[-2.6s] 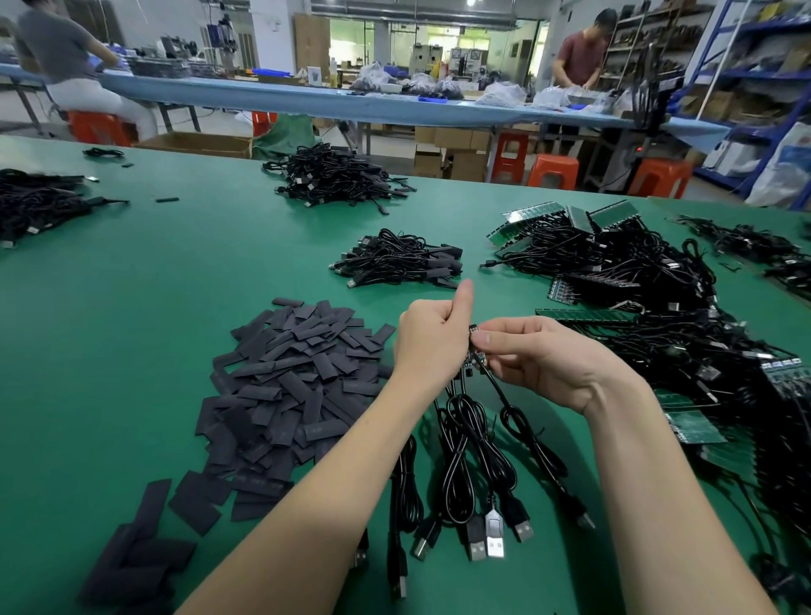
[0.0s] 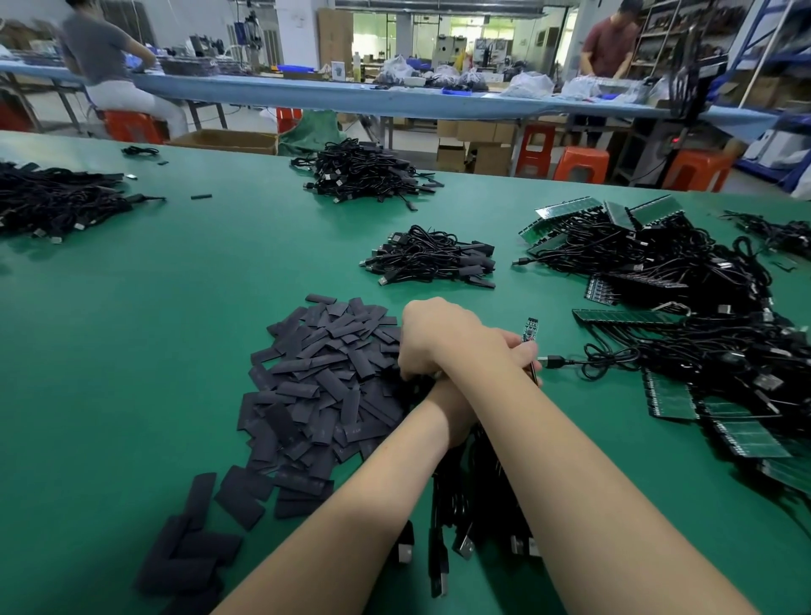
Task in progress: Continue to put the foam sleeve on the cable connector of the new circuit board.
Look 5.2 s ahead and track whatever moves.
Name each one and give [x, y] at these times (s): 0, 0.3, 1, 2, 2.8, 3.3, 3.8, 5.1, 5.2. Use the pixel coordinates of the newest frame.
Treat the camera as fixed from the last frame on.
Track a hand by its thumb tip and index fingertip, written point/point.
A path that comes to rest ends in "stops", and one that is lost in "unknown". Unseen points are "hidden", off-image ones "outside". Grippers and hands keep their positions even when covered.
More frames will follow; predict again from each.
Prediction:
coiled black USB cable with small circuit board: hidden [552, 430] [540, 414] [546, 420] [548, 421] [538, 412] [539, 414] [523, 406] [521, 406]
dark gray foam sleeve: hidden hidden [554, 298] [540, 338] [529, 362] [533, 313] [539, 295] [559, 303] [558, 303]
right hand: [405, 363]/[412, 350] [449, 295]/[452, 298] [535, 313]/[537, 296] [537, 341]/[532, 314] [526, 346]/[527, 335] [526, 326]/[525, 303] [536, 298]/[531, 277] [550, 310]/[555, 292] [546, 313]/[555, 292]

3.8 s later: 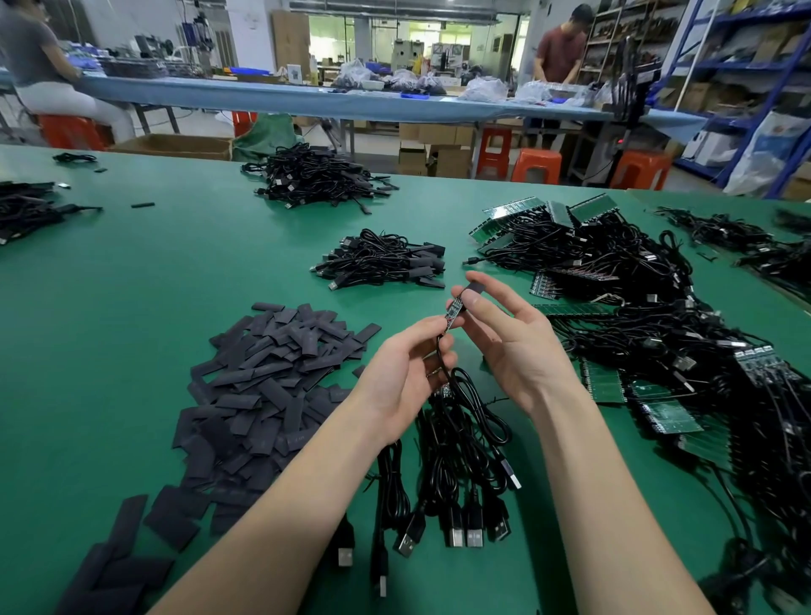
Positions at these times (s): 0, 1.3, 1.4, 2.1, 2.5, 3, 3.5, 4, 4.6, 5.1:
coiled black USB cable with small circuit board: [476, 406] [460, 399] [457, 399] [468, 396] [469, 381] [471, 393] [483, 400] [483, 398] [483, 402] [481, 395]
dark gray foam sleeve: [470, 292] [487, 299] [485, 299] [481, 286] [502, 284] [490, 291] [485, 299] [477, 300] [473, 310] [472, 305]
left hand: [446, 320]/[466, 323] [451, 326]/[458, 334] [448, 327]/[458, 335] [455, 316]/[459, 324] [467, 317]/[471, 302] [468, 323]/[468, 314] [474, 329]/[463, 317] [466, 331]/[456, 324] [465, 341]/[455, 327] [468, 334]/[458, 322]
right hand: [465, 295]/[464, 275] [478, 306]/[484, 288] [474, 308]/[482, 288] [468, 298]/[475, 280] [495, 282]/[497, 277] [481, 295]/[476, 290] [478, 304]/[474, 296] [461, 312]/[463, 303] [466, 303]/[468, 289] [467, 299]/[465, 281]

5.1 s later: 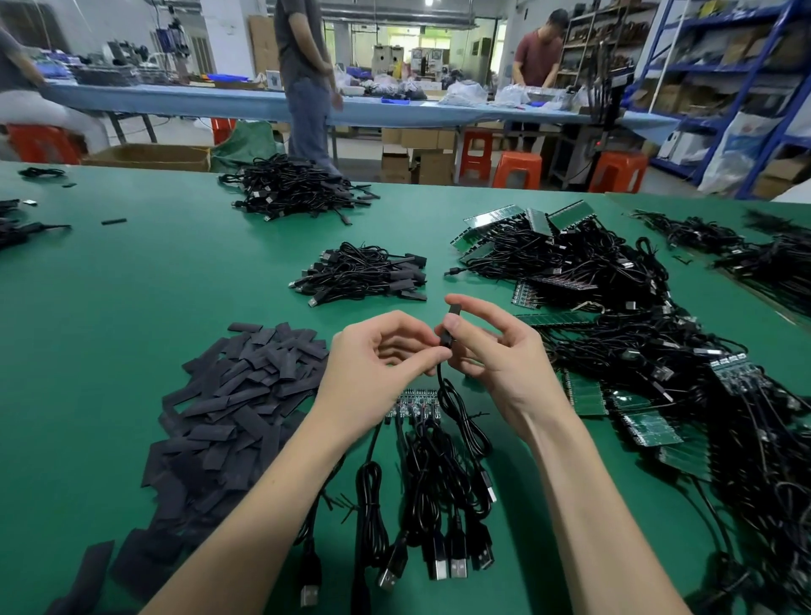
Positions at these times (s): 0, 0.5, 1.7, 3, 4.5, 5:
coiled black USB cable with small circuit board: [463, 417] [468, 420] [457, 428] [468, 414] [374, 301] [358, 308]
dark gray foam sleeve: [451, 325] [460, 326] [445, 335] [476, 311] [415, 301] [416, 301]
left hand: [447, 354]/[437, 343] [451, 355]/[443, 345] [443, 357]/[435, 349] [458, 380]/[456, 376] [386, 315]/[380, 319] [425, 361]/[417, 377]
right hand: [445, 320]/[443, 300] [456, 319]/[447, 322] [446, 317]/[444, 300] [480, 296]/[484, 283] [429, 346]/[423, 351] [426, 393]/[436, 404]

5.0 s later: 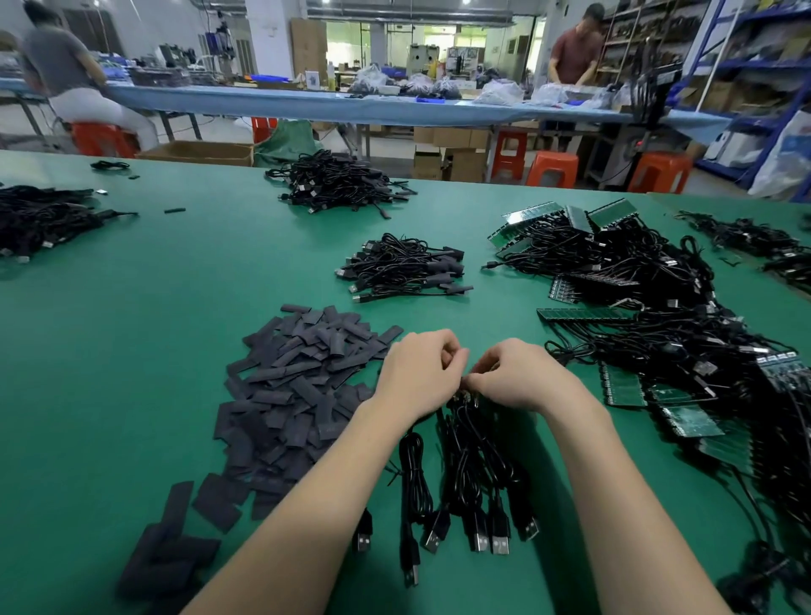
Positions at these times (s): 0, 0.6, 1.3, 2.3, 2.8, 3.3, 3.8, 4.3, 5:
circuit board strip with attached USB cables: [444, 450] [434, 449] [436, 451] [431, 470] stops
coiled black USB cable with small circuit board: [497, 459] [482, 447] [468, 428] hidden hidden [467, 399] [460, 400] [459, 410] [457, 413]
left hand: [465, 345]/[456, 360] [440, 305]/[413, 358] [440, 303]/[446, 353] unknown
right hand: [465, 376]/[474, 386] [440, 352]/[440, 351] [453, 340]/[458, 338] [388, 326]/[387, 328] [380, 362]/[393, 349] [423, 265]/[425, 268] [498, 318]/[514, 316] [512, 299]/[510, 287] [514, 318]/[503, 307]

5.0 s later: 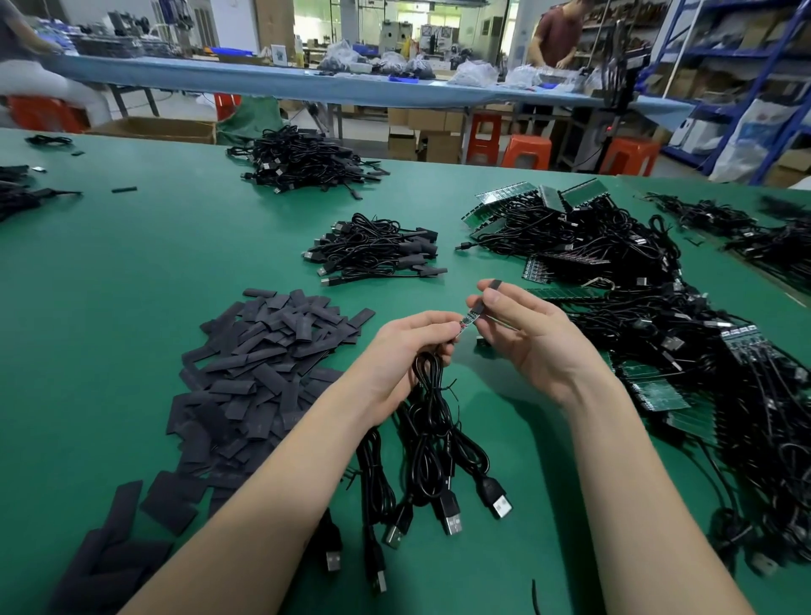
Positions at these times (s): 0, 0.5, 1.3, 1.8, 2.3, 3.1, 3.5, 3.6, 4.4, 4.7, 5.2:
coiled black USB cable with small circuit board: [430, 396] [420, 392] [415, 390] [415, 395] [425, 385] [424, 385] [427, 384] [433, 382] [435, 379] stops
dark gray foam sleeve: [487, 297] [491, 299] [485, 295] [483, 303] [487, 295] [483, 307] [482, 305] [476, 300] [472, 300] [465, 294] [467, 303]
left hand: [458, 331]/[466, 323] [453, 323]/[454, 313] [456, 321]/[439, 323] [462, 329]/[445, 326] [464, 319]/[454, 316] [461, 334]/[462, 327] [467, 331]/[454, 323] [466, 330]/[456, 319] [461, 324]/[451, 319] [459, 328]/[456, 321] [466, 332]/[463, 328]
right hand: [487, 296]/[476, 286] [489, 301]/[486, 286] [484, 300]/[482, 286] [483, 309]/[474, 292] [483, 298]/[479, 291] [473, 311]/[466, 309] [471, 312]/[463, 306] [475, 303]/[467, 283] [469, 299]/[466, 278] [457, 295]/[478, 262] [460, 302]/[464, 283]

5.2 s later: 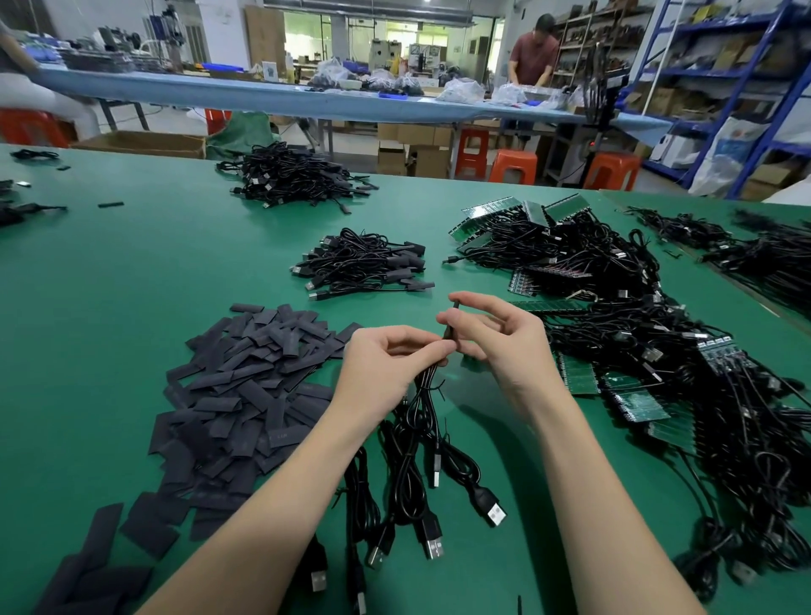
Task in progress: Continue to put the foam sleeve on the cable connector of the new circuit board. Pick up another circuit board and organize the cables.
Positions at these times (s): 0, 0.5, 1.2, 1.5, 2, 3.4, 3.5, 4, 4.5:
circuit board strip with attached USB cables: [393, 467] [393, 467] [393, 467] [393, 467] [393, 467] [393, 467] [387, 457] [388, 447] [381, 434]
coiled black USB cable with small circuit board: [426, 397] [426, 400] [442, 366] [446, 352] [411, 249] [360, 249] stops
dark gray foam sleeve: [452, 318] [452, 327] [482, 307] [482, 305] [457, 241] hidden hidden hidden hidden
left hand: [452, 347]/[448, 343] [454, 357]/[449, 355] [464, 344]/[451, 345] [469, 355]/[449, 335] [415, 263]/[399, 245] [411, 332]/[406, 347] [402, 328]/[400, 349] [414, 339]/[406, 336] [414, 331]/[410, 323]
right hand: [445, 318]/[449, 299] [445, 327]/[447, 312] [483, 292]/[491, 284] [486, 293]/[495, 287] [457, 319]/[458, 312] [412, 349]/[413, 358] [391, 379]/[402, 374] [405, 365]/[409, 350] [415, 345]/[406, 331]

